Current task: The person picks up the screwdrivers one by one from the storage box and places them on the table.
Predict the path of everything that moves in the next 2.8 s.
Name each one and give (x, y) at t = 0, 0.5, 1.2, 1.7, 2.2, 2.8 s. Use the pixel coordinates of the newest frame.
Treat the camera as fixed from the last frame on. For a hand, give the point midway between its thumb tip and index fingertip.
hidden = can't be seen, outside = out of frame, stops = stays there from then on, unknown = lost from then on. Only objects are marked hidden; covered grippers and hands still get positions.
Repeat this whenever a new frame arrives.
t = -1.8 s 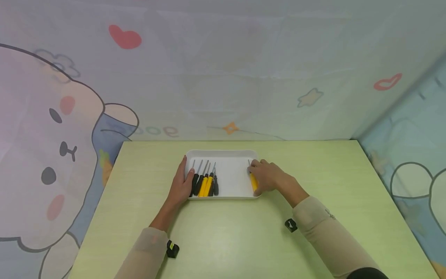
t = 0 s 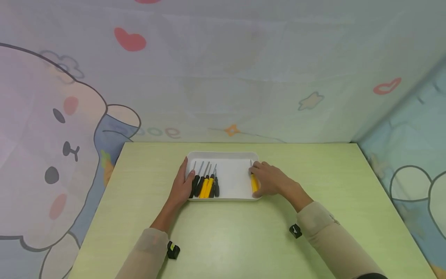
yellow-handled screwdriver: (254, 180) (254, 179) (252, 178) (254, 176) (254, 173) (255, 170)

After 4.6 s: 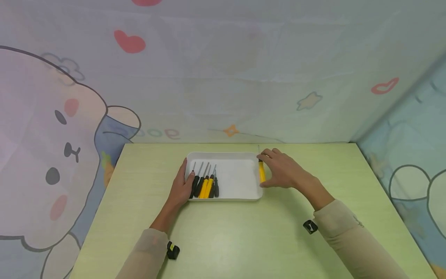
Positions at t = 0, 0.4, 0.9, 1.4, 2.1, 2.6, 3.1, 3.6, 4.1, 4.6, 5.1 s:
yellow-handled screwdriver: (262, 168) (264, 168) (266, 169) (268, 171) (269, 174) (266, 178) (265, 180) stops
right hand: (255, 169) (257, 170) (259, 170) (262, 171) (262, 174) (260, 177) (260, 179) stops

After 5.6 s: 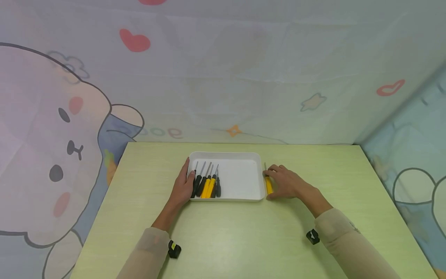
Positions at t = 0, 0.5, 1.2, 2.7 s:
right hand: (261, 183) (261, 180) (259, 173) (246, 171)

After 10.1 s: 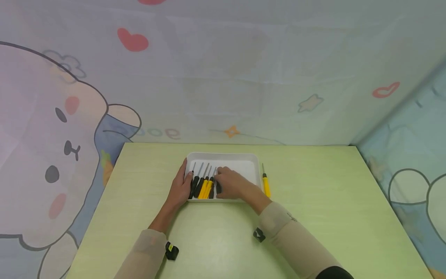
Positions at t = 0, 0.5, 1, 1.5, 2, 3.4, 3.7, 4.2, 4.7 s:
small black-handled screwdriver: (218, 184) (218, 185) (219, 184) (220, 184) (220, 182) (227, 177) (227, 176) (230, 175) (234, 174)
right hand: (216, 187) (216, 188) (216, 187) (216, 186) (217, 184) (222, 178) (223, 178) (226, 177) (231, 176)

